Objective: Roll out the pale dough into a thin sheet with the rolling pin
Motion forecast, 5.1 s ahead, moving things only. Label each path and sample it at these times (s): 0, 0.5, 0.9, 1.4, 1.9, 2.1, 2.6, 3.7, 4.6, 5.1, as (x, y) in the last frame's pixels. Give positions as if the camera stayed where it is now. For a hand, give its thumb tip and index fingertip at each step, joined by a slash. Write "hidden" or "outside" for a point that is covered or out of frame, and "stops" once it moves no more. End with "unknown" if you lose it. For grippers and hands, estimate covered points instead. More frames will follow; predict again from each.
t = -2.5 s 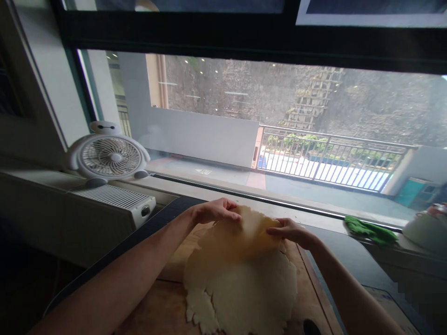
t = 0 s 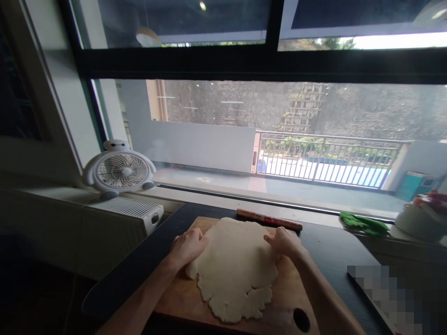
pale dough sheet: (235, 266) (215, 234) (235, 261) (237, 270) (238, 266) (239, 266) (241, 267) (243, 267) (237, 273) (237, 273)
left hand: (206, 237)/(201, 243) (226, 192)/(226, 194) (256, 313)/(262, 294) (245, 242)/(246, 229) (227, 308)/(230, 264) (235, 316)/(233, 262) (235, 319)/(237, 273) outside/(243, 332) (213, 259)/(212, 241) (217, 250)/(220, 236)
right hand: (269, 236)/(276, 240) (255, 220)/(255, 222) (283, 224)/(271, 229) (255, 250)/(253, 238) (252, 296)/(249, 261) (262, 311)/(256, 273) outside/(249, 317) outside/(238, 326) (240, 266)/(239, 247) (239, 267)/(238, 248)

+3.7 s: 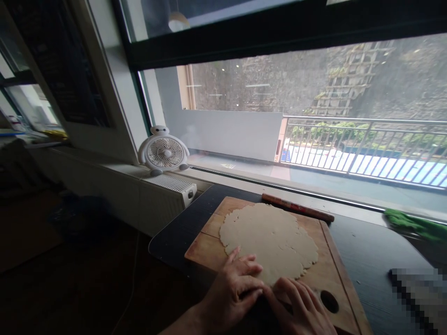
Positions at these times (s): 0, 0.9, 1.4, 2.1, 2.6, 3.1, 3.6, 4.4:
pale dough sheet: (269, 242) (262, 246) (263, 246) (262, 244) (265, 248) (266, 237) (264, 191) (261, 242)
left hand: (262, 294)/(268, 292) (240, 231)/(239, 217) (244, 225)/(246, 214) (258, 221)/(257, 209) (270, 206)/(270, 209) (262, 203)/(263, 202) (245, 178)/(244, 183) (247, 224)/(248, 213)
right hand: (282, 311)/(263, 287) (265, 241)/(264, 226) (264, 242)/(263, 226) (264, 241)/(263, 225) (268, 235)/(266, 220) (279, 207)/(277, 209) (291, 172)/(289, 175) (304, 234)/(296, 226)

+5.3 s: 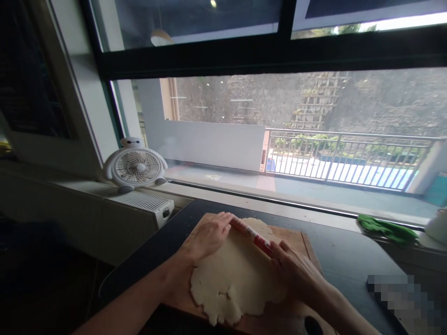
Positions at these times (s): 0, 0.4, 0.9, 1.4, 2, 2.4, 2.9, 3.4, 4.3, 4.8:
wooden rolling pin with red label: (254, 237) (260, 243) (266, 244) (271, 246) (274, 255) (274, 253) (259, 254) (261, 251) (260, 256) (256, 267)
left hand: (229, 225)/(234, 217) (243, 227)/(248, 221) (248, 222)/(251, 217) (254, 219)/(255, 215) (245, 224)/(246, 221) (257, 217)/(257, 215) (250, 218)/(248, 211) (251, 216)/(247, 210) (243, 219)/(239, 211) (233, 228)/(232, 221)
right hand: (275, 259)/(268, 253) (279, 266)/(273, 259) (282, 266)/(278, 262) (287, 269)/(282, 260) (377, 311)/(364, 281) (299, 290)/(289, 269) (282, 284)/(275, 277) (282, 281)/(278, 275) (284, 291)/(276, 275) (277, 303)/(269, 287)

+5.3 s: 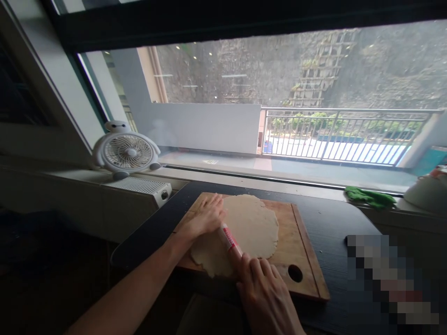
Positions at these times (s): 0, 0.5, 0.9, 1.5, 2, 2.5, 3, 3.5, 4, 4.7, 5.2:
wooden rolling pin with red label: (230, 242) (225, 249) (221, 255) (244, 250) (254, 247) (261, 249) (271, 251) (281, 249) (289, 246) (282, 207) (260, 200)
left hand: (223, 210)/(221, 200) (225, 215)/(226, 204) (223, 213)/(227, 202) (266, 216)/(271, 209) (284, 215)/(288, 210) (286, 212)/(289, 205) (300, 218)/(302, 211) (311, 211)/(313, 203) (310, 216)/(310, 205) unknown
right hand: (248, 279)/(239, 256) (235, 291)/(229, 264) (226, 303)/(213, 280) (232, 331)/(226, 303) (252, 327)/(243, 300) (255, 327)/(247, 292) (271, 323)/(263, 286) (290, 321)/(277, 282) (302, 312)/(288, 276) (303, 231)/(302, 231) (281, 224)/(275, 215)

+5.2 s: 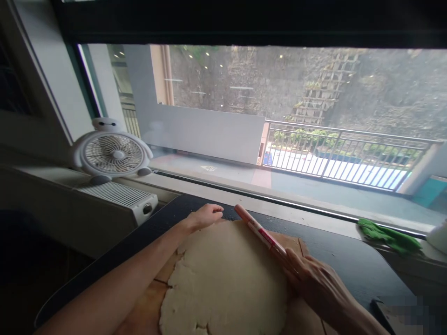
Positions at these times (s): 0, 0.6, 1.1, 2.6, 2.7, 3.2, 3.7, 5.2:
wooden rolling pin with red label: (264, 235) (207, 221) (200, 225) (187, 195) (182, 205) (196, 195) (220, 197) (287, 288)
right hand: (291, 276)/(283, 260) (236, 219)/(230, 218) (222, 213)/(220, 213) (172, 187)/(188, 197) (173, 185)/(187, 193) (190, 173)/(200, 180) (214, 181)/(221, 189) (270, 258)/(274, 270)

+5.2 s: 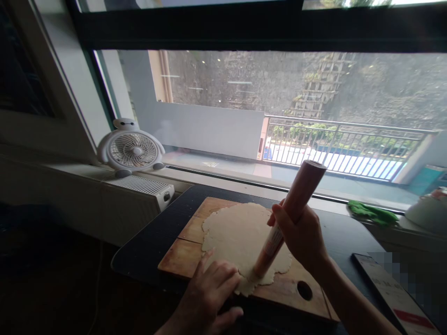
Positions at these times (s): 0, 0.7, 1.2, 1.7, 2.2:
left hand: (240, 298)/(244, 284) (236, 281)/(242, 285) (232, 269)/(235, 276) (236, 282)/(244, 283) (240, 272)/(246, 276)

